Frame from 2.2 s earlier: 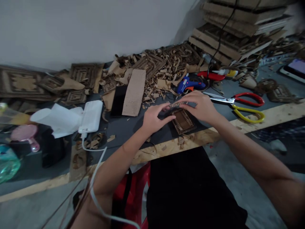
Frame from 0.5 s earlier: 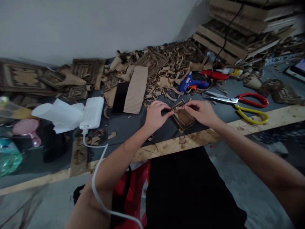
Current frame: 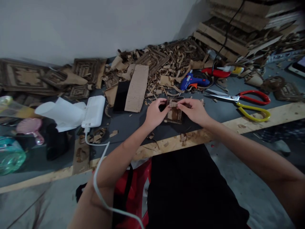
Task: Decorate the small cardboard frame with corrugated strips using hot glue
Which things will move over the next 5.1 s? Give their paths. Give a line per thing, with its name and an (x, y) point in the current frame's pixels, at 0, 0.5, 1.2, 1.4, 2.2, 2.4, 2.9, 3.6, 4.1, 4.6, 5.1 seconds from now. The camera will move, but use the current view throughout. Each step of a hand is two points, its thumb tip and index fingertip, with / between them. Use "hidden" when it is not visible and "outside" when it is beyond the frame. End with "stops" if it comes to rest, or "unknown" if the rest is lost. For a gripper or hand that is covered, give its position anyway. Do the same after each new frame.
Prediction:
small rectangular cardboard frame: (174, 112) (161, 101) (162, 103) (162, 104) (166, 107) stops
narrow corrugated cardboard strip: (173, 104) (161, 96) (163, 97) (163, 97) (167, 98) (165, 98) stops
left hand: (171, 106)/(167, 102) (155, 98)/(155, 95) (159, 96)/(157, 96) (160, 97)/(158, 97) (163, 99)/(161, 101) (161, 98)/(159, 103) (162, 100)/(158, 101) (164, 100)/(162, 99) (164, 101)/(163, 98) (165, 101)/(159, 92) (163, 100)/(160, 94)
right hand: (177, 106)/(175, 107) (166, 94)/(166, 95) (167, 99)/(163, 96) (165, 99)/(164, 98) (170, 98)/(175, 103) (169, 98)/(172, 101) (170, 98)/(170, 97) (168, 100)/(167, 98) (168, 100)/(167, 98) (168, 99)/(166, 100) (167, 101)/(164, 100)

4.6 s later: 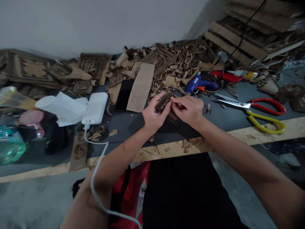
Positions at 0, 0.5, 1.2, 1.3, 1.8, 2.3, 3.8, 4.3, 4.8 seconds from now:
small rectangular cardboard frame: (169, 107) (169, 108) (170, 110) (170, 111) (172, 114) (174, 118) stops
narrow corrugated cardboard strip: (171, 100) (168, 101) (171, 100) (171, 100) (174, 102) (171, 102) (168, 100) (166, 97) (164, 96)
scissors with red and yellow handles: (248, 107) (248, 107) (248, 107) (248, 107) (248, 107) (248, 107) (253, 111) (209, 122) (191, 120)
left hand: (169, 103)/(164, 93) (167, 102)/(165, 95) (169, 103)/(167, 96) (169, 103)/(167, 96) (169, 102)/(168, 95) (170, 104)/(171, 101) (168, 96)/(167, 98) (165, 93)/(167, 103) (163, 93)/(164, 102)
right hand: (172, 101)/(170, 101) (171, 103)/(168, 102) (173, 103)/(172, 102) (173, 102)/(173, 101) (181, 102)/(181, 102) (172, 105)/(171, 104) (249, 124)/(256, 119) (209, 142)/(215, 133) (193, 138)/(200, 133)

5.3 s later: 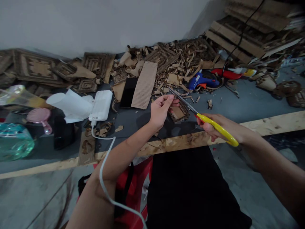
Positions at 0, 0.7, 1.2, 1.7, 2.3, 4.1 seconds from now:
left hand: (174, 93)/(173, 98) (177, 96)/(175, 100) (178, 98)/(175, 103) (179, 98)/(177, 102) (178, 98)/(177, 101) (172, 94)/(172, 93)
right hand: (198, 129)/(200, 129) (202, 127)/(202, 127) (203, 132)/(201, 126) (208, 132)/(200, 126) (213, 132)/(201, 126) unknown

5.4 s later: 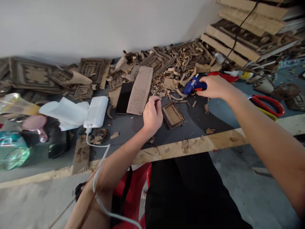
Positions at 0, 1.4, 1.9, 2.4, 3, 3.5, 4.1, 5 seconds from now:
blue hot glue gun: (194, 85) (183, 87) (181, 88) (182, 89) (186, 87) stops
left hand: (159, 102)/(160, 101) (169, 113)/(165, 103) (170, 115)/(165, 105) stops
right hand: (197, 94)/(197, 85) (186, 91)/(183, 83) (186, 92)/(181, 84) (188, 91)/(182, 86) (192, 88)/(186, 83) (189, 89)/(183, 84) (190, 89)/(184, 83) (190, 89)/(184, 81)

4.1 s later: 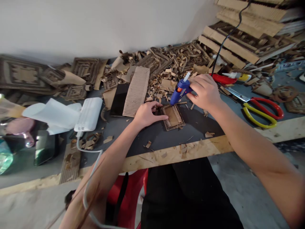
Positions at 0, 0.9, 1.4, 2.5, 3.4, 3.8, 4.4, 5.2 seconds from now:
narrow corrugated cardboard strip: hidden hidden hidden hidden (162, 102) (168, 104) (169, 105) (164, 105)
blue hot glue gun: (182, 90) (182, 89) (183, 89) (181, 94) (196, 85) stops
left hand: (168, 118)/(162, 108) (167, 119)/(162, 108) (168, 118)/(161, 108) (167, 118)/(160, 104) (158, 105)/(163, 95) (167, 112)/(170, 99) (167, 110)/(167, 104) (164, 103)/(164, 105)
right hand: (187, 91)/(182, 84) (188, 90)/(181, 82) (189, 89)/(182, 82) (185, 92)/(176, 84) (178, 96)/(172, 86) (170, 108)/(166, 108) (173, 103)/(168, 103) (229, 107)/(229, 99)

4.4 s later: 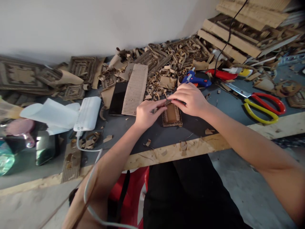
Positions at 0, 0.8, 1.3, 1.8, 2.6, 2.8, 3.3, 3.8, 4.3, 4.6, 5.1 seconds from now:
narrow corrugated cardboard strip: (168, 102) (163, 102) (166, 102) (169, 105) (165, 108) (165, 107) (147, 90) (165, 102) (167, 100) (168, 102) (168, 103)
scissors with red and yellow handles: (247, 96) (247, 96) (224, 104) (203, 111) (189, 119) (189, 118) (254, 94) (254, 101) stops
left hand: (166, 107)/(166, 101) (163, 100)/(163, 103) (167, 103)/(168, 106) (170, 105)/(171, 108) (169, 105)/(167, 114) (169, 105)/(167, 113) (149, 96)/(147, 88) (162, 102)/(161, 95) (165, 107)/(160, 90) (162, 112)/(165, 100) (167, 115)/(166, 104)
right hand: (172, 100)/(167, 100) (230, 103)/(229, 95) unknown

